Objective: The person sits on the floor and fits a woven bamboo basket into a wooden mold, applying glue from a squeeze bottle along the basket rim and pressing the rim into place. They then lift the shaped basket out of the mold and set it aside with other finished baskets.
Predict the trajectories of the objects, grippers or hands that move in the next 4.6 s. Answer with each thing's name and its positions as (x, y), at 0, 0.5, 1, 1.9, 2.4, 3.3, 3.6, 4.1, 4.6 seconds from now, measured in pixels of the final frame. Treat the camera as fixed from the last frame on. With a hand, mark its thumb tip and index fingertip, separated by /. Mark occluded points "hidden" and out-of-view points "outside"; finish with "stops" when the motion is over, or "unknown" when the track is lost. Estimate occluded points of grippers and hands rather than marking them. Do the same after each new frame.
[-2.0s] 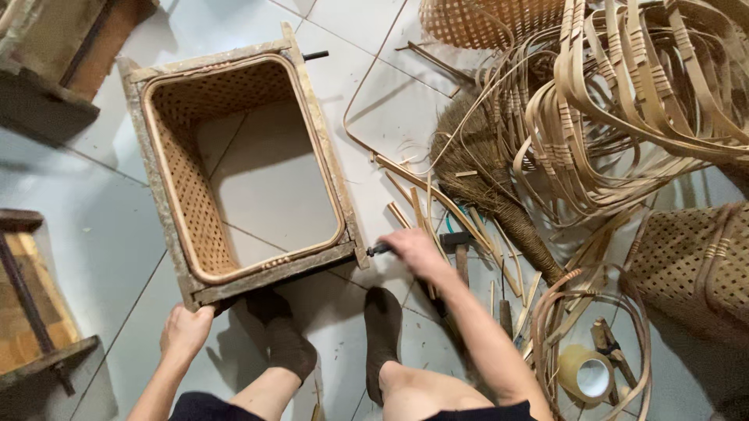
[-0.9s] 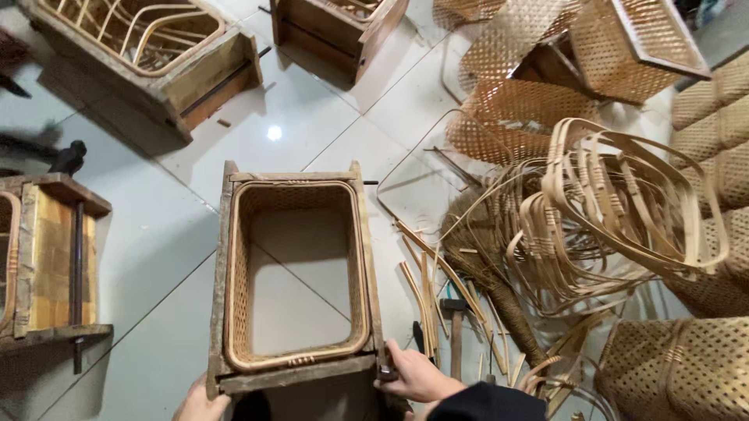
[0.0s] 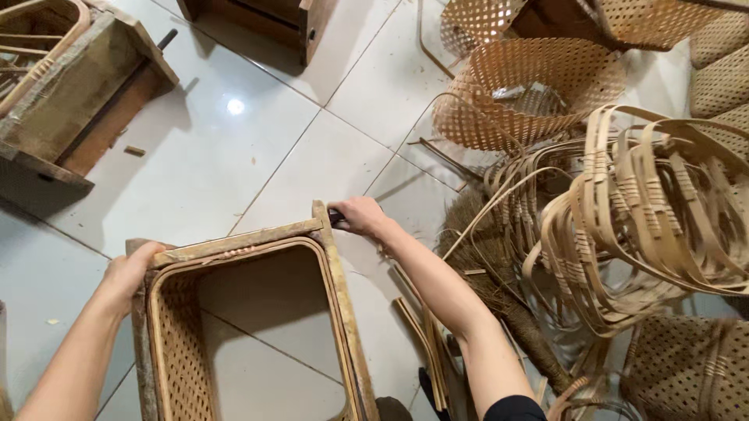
wooden box mold with bolts: (252, 345) (250, 350) (247, 355) (250, 353) (232, 353) (227, 357) (231, 358) (241, 361) (244, 357)
dark metal socket tool: (339, 215) (350, 217) (362, 218) (369, 217) (361, 217) (363, 220) (362, 221) (386, 255) hidden
left hand: (166, 240)/(177, 255) (158, 254)/(171, 262) (156, 260)/(162, 273) (159, 250)/(120, 242) (146, 251)/(119, 243) (141, 250)/(110, 241) (144, 247)/(116, 240) (149, 243)/(125, 238) (150, 240)/(125, 236)
right hand: (329, 223)/(326, 210) (328, 246)/(333, 244) (333, 239)/(330, 216) (338, 210)/(327, 200) (326, 217)/(323, 201) (326, 224)/(322, 204) (338, 228)/(318, 212) (393, 264)/(388, 248) (343, 190)/(319, 191)

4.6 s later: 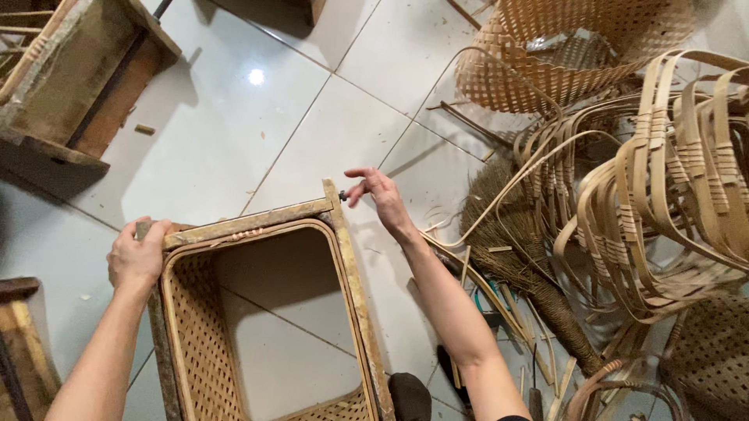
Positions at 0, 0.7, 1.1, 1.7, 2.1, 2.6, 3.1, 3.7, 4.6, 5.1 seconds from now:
wooden box mold with bolts: (268, 329) (273, 329) (274, 328) (275, 327) (276, 328) (274, 331) (278, 333) (303, 283) (297, 240) (279, 246)
left hand: (169, 216)/(146, 213) (170, 217)/(150, 216) (172, 215)/(154, 216) (170, 212)/(155, 218) (171, 210)/(157, 215) (172, 211)/(170, 209) (166, 198)/(161, 187) outside/(236, 413) (229, 354)/(229, 338) (223, 349)/(225, 336)
right hand: (358, 160)/(333, 162) (357, 167)/(347, 161) (354, 170)/(346, 164) (354, 169)/(346, 161) (356, 170)/(347, 161) (309, 181)/(311, 175) (336, 177)/(336, 141) (411, 407)/(407, 349) (453, 316)/(455, 294) (462, 364)/(465, 344)

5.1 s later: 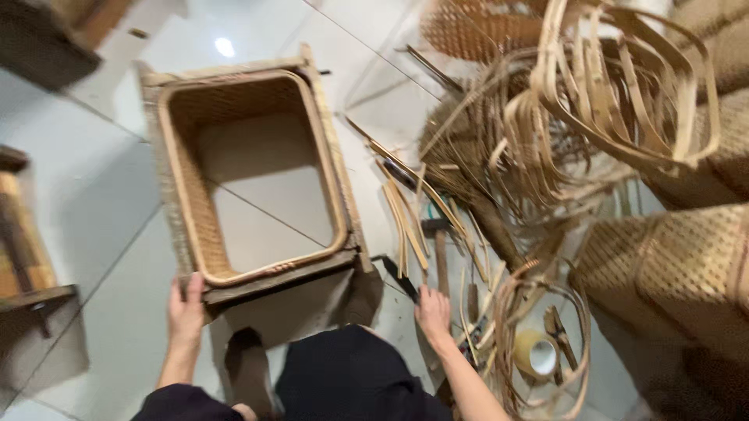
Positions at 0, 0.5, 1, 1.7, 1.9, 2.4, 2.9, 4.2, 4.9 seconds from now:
wooden box mold with bolts: (254, 185) (289, 160) (293, 155) (295, 156) (298, 154) (295, 156) (284, 160) (280, 182) (266, 180)
knife with wooden handle: (412, 292) (419, 162) (200, 134) (204, 133) (206, 123) (206, 132) (251, 119) (259, 42) (406, 165)
left hand: (196, 272)/(197, 266) (240, 242)/(219, 227) (248, 232)/(222, 218) (255, 234)/(227, 221) (254, 234)/(227, 221) (249, 237)/(226, 224) (256, 233)/(233, 225) (237, 255)/(223, 252) (260, 257)/(249, 242)
right hand: (416, 304)/(419, 285) (451, 172)/(440, 141) (228, 121)/(227, 102) (217, 115)/(215, 117) (228, 114)/(231, 97) (228, 128)/(230, 103) (297, 138)/(284, 107) (280, 47)/(264, 51) (417, 182)/(415, 165)

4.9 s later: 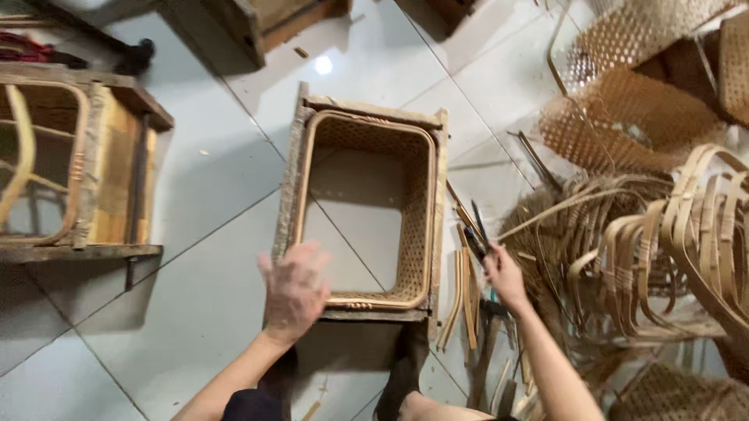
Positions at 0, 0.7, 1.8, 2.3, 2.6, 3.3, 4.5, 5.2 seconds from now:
rectangular woven bamboo basket: (365, 210) (363, 217) (363, 211) (361, 214) (368, 211) (362, 211) (364, 227) (367, 225)
knife with wooden handle: (488, 242) (485, 269) stops
left hand: (331, 283)/(329, 267) (385, 323)/(392, 307) (389, 318)/(393, 308) (292, 251)/(272, 207) (294, 243)/(302, 202) (285, 240)/(281, 196) (291, 241)/(283, 201) (295, 243)/(290, 200)
right hand: (485, 257)/(488, 240) (424, 341)/(426, 316) (407, 343)/(416, 319) (423, 286)/(443, 248) (415, 274)/(431, 230) (418, 265)/(434, 216) (398, 129)/(387, 127) (407, 127)/(393, 121)

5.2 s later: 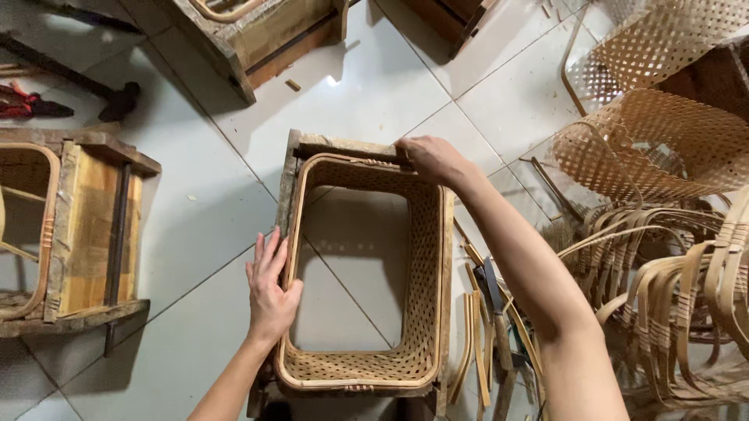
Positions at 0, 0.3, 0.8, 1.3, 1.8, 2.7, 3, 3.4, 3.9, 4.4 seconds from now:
flat wooden mold end board: (369, 151) (372, 147) (372, 147) (372, 147) (372, 147) (373, 152) (362, 150) (377, 146) (382, 133) (383, 128)
left hand: (293, 281)/(288, 236) (297, 273)/(290, 231) (294, 266)/(286, 220) (291, 268)/(287, 220) (293, 275)/(288, 230) (297, 281)/(293, 237) (285, 288)/(276, 242) (291, 296)/(281, 248) (294, 306)/(283, 259) (296, 304)/(285, 255)
right hand: (411, 152)/(397, 145) (429, 254)/(454, 217) (435, 277)/(445, 227) (436, 276)/(440, 228) (430, 283)/(442, 236) (382, 154)/(383, 157) (375, 147)/(383, 153) (395, 141)/(397, 137) (404, 117)/(396, 106) (410, 110)/(401, 100)

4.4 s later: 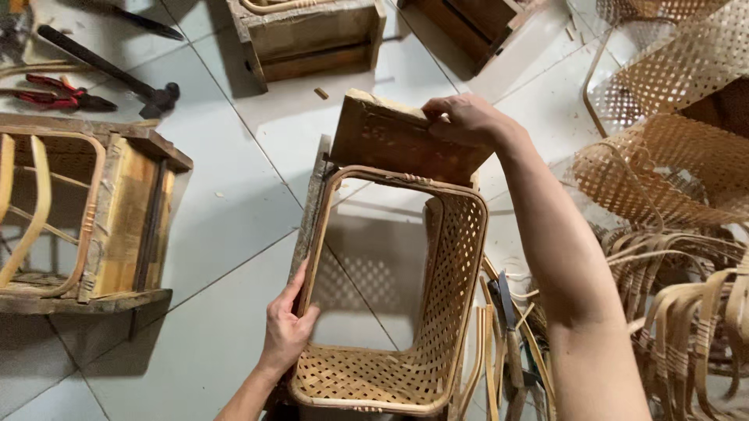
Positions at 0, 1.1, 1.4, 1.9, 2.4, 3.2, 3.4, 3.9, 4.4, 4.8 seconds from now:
rectangular woven bamboo basket: (390, 289) (392, 288) (391, 287) (391, 285) (388, 273) (419, 273) (424, 274) (458, 263) (582, 187) (476, 243)
flat wooden mold end board: (410, 141) (402, 154) (404, 151) (404, 155) (454, 244) stops
left hand: (311, 308)/(304, 259) (310, 309)/(305, 262) (311, 307)/(303, 260) (312, 306)/(305, 260) (318, 286)/(308, 239) (329, 278)/(323, 224) (331, 278)/(325, 227) (380, 264)/(380, 199) (350, 217)/(376, 159) (353, 252)/(368, 187)
right hand: (435, 126)/(426, 115) (414, 151)/(415, 145) (413, 143)/(412, 137) (431, 140)/(430, 113) (455, 302)/(460, 279) (501, 317)/(508, 296) (500, 322)/(509, 295) (529, 311)/(542, 282) (659, 315)/(619, 267) (601, 333)/(563, 269)

